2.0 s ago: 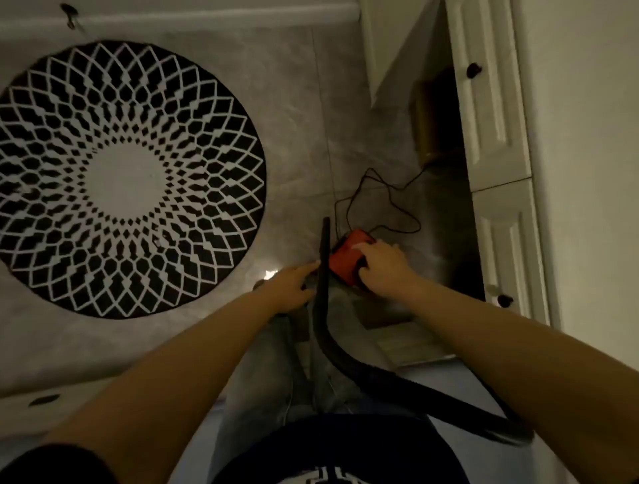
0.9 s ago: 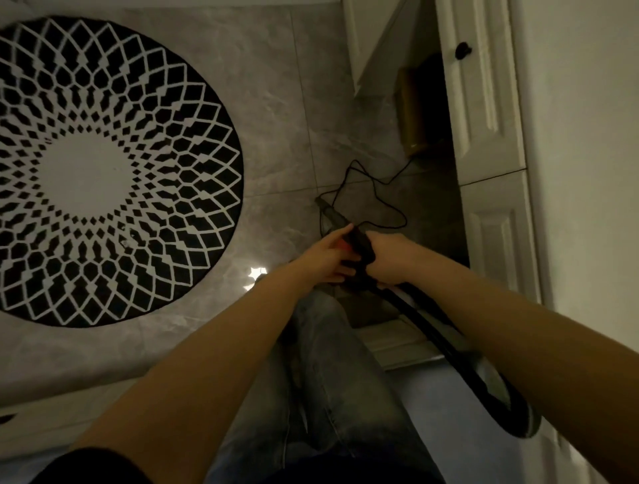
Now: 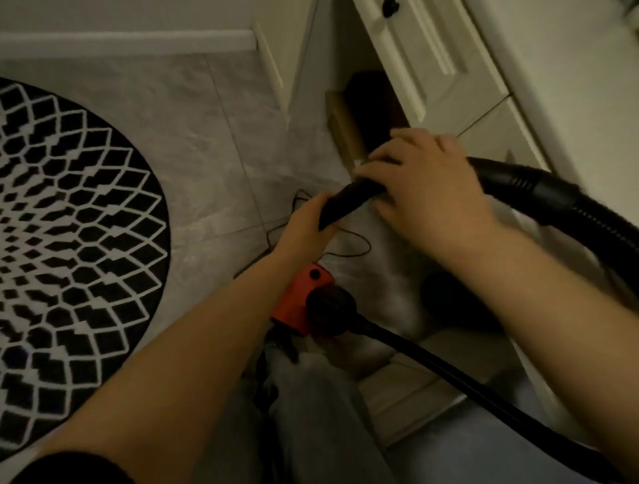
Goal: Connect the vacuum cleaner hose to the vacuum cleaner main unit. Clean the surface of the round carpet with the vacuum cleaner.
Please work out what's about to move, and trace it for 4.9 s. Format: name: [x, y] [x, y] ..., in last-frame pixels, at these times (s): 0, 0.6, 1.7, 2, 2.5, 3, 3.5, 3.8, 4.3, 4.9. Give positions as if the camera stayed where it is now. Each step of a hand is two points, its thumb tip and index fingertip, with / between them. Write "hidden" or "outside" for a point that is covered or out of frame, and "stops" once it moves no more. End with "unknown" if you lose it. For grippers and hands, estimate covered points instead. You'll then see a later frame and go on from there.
black vacuum hose with wand and crevice nozzle: [369, 187] [361, 208] [360, 233] [351, 221] [359, 213] [357, 191] [331, 219] [247, 296] [122, 300] [29, 375]
left hand: [340, 220]/[337, 206] [308, 272]/[307, 257] [292, 272]/[294, 261] [285, 262]/[286, 249] [284, 263]/[285, 251] [276, 263]/[269, 256] [267, 295]/[274, 288] [187, 321]/[209, 306] [66, 315]/[107, 299] [6, 348]/[39, 340]
right hand: [376, 195]/[362, 170] [349, 336]/[340, 315] [300, 286]/[310, 275] [307, 286]/[314, 271] [291, 284]/[284, 279] [327, 227]/[325, 202] [326, 231]/[327, 212] [246, 301]/[235, 274] [71, 329]/[69, 311] outside

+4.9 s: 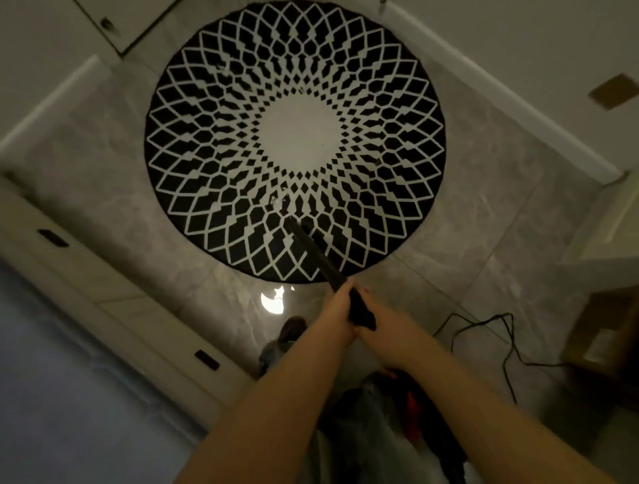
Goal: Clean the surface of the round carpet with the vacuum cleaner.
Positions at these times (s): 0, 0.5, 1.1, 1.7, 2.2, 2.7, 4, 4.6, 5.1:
black vacuum hose with wand and crevice nozzle: [363, 315] [318, 314] [321, 277] [332, 260] [361, 246] [406, 175] [431, 149] [376, 196] [392, 217]
left hand: [356, 279]/[361, 286] [319, 271]/[328, 285] [312, 253]/[309, 255] [291, 230]/[296, 239] [326, 216]/[332, 220] [377, 163]/[381, 177] [368, 161]/[362, 175] [317, 196]/[320, 205] [311, 220]/[316, 227]
right hand: [351, 320]/[355, 276] [310, 313]/[323, 273] [308, 272]/[313, 248] [322, 261]/[322, 236] [355, 246]/[354, 221] [398, 176]/[390, 157] [426, 152]/[424, 138] [365, 195]/[363, 175] [384, 218]/[382, 194]

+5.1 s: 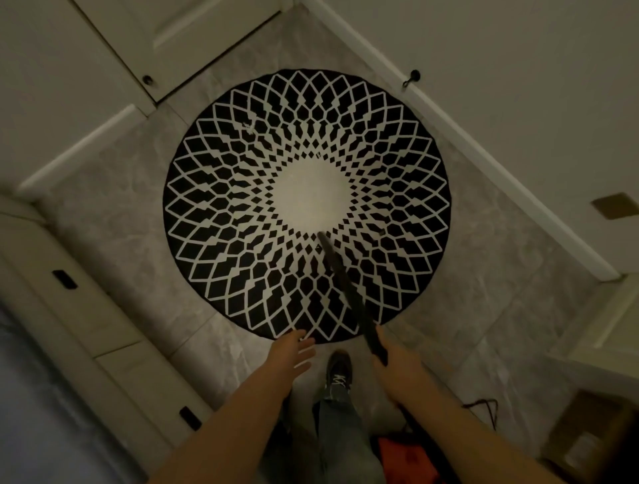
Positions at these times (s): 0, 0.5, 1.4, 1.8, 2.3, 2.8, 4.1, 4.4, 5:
black vacuum hose with wand and crevice nozzle: [378, 349] [377, 370] [372, 383] [360, 377] [331, 383] [466, 328] [378, 443] [456, 395] [467, 409]
left hand: [304, 334]/[309, 334] [292, 354]/[298, 353] [303, 360]/[312, 365] [314, 352]/[316, 358] [298, 359]/[300, 365] [332, 343]/[347, 357] [339, 388]/[342, 399] [341, 384]/[349, 395] [407, 374]/[411, 389]
right hand: [371, 351]/[373, 321] [372, 374]/[374, 352] [365, 391]/[364, 366] [355, 384]/[350, 361] [326, 393]/[321, 360] [461, 332]/[463, 326] [373, 454]/[371, 416] [454, 403]/[450, 383] [459, 414]/[455, 391]

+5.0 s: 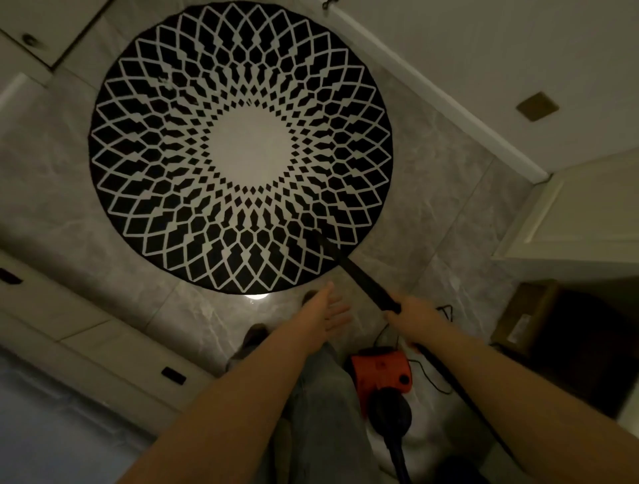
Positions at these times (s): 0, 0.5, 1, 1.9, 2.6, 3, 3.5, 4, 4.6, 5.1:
black vacuum hose with wand and crevice nozzle: [389, 303] [401, 326] [409, 311] [432, 310] [455, 279] [397, 226] [318, 143] [244, 122] [205, 104] [164, 101]
left hand: [335, 286]/[345, 299] [335, 283]/[343, 295] [325, 274]/[336, 286] [332, 268]/[338, 279] [349, 258]/[353, 268] [329, 231]/[335, 242] [260, 155]/[272, 173] [190, 127]/[209, 142] [126, 123]/[149, 141] [92, 123]/[114, 134]
right hand: [381, 308]/[381, 292] [396, 328]/[394, 313] [400, 314]/[397, 292] [428, 316]/[426, 307] [448, 281]/[443, 270] [390, 232]/[387, 220] [302, 145]/[318, 132] [233, 125]/[249, 132] [191, 104]/[208, 108] [154, 103]/[170, 106]

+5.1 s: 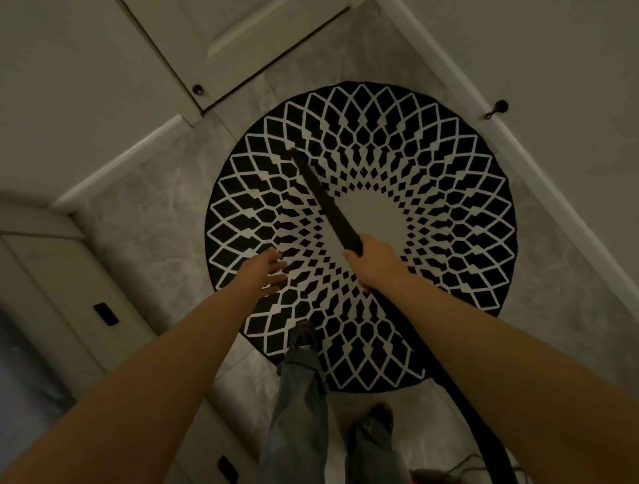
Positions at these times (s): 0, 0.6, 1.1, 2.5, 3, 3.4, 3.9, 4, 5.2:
black vacuum hose with wand and crevice nozzle: [352, 242] [342, 208] [371, 175] [480, 233] [443, 229] [389, 258] [435, 263] [444, 261] [382, 295]
left hand: [276, 251]/[286, 258] [256, 222]/[262, 223] [272, 207]/[275, 209] [332, 195]/[335, 198] [344, 186]/[345, 195] [319, 192]/[322, 205] [311, 212]/[316, 225] [316, 216]/[320, 228] [300, 261]/[306, 271]
right hand: [345, 248]/[353, 244] [334, 211]/[343, 213] [364, 179]/[369, 186] [471, 236]/[474, 241] [435, 228]/[442, 225] [382, 258]/[388, 247] [425, 261]/[430, 255] [436, 262]/[441, 259] [376, 298]/[385, 294]

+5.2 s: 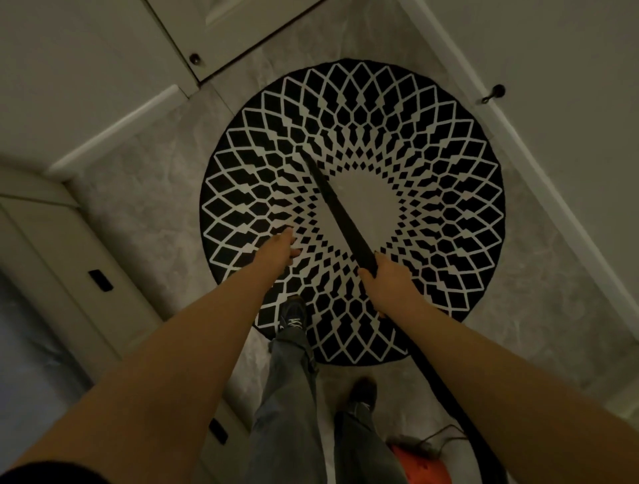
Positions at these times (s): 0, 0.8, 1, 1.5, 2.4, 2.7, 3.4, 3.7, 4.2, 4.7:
black vacuum hose with wand and crevice nozzle: [367, 262] [350, 224] [345, 258] [420, 286] [440, 345] [423, 343] [416, 322] [494, 292] [492, 278] [437, 241]
left hand: [291, 228]/[296, 240] [278, 218]/[286, 225] [274, 215]/[282, 225] [318, 235]/[320, 248] [356, 265]/[353, 276] [353, 258]/[349, 268] [357, 252]/[353, 261] [355, 249]/[353, 261] [358, 249]/[358, 259] [323, 228]/[324, 242]
right hand: [361, 265]/[370, 263] [342, 226]/[352, 221] [339, 261]/[346, 252] [414, 290]/[422, 284] [435, 345]/[437, 331] [420, 345]/[422, 330] [413, 324]/[419, 301] [489, 294]/[492, 289] [487, 281]/[491, 278] [431, 242]/[436, 241]

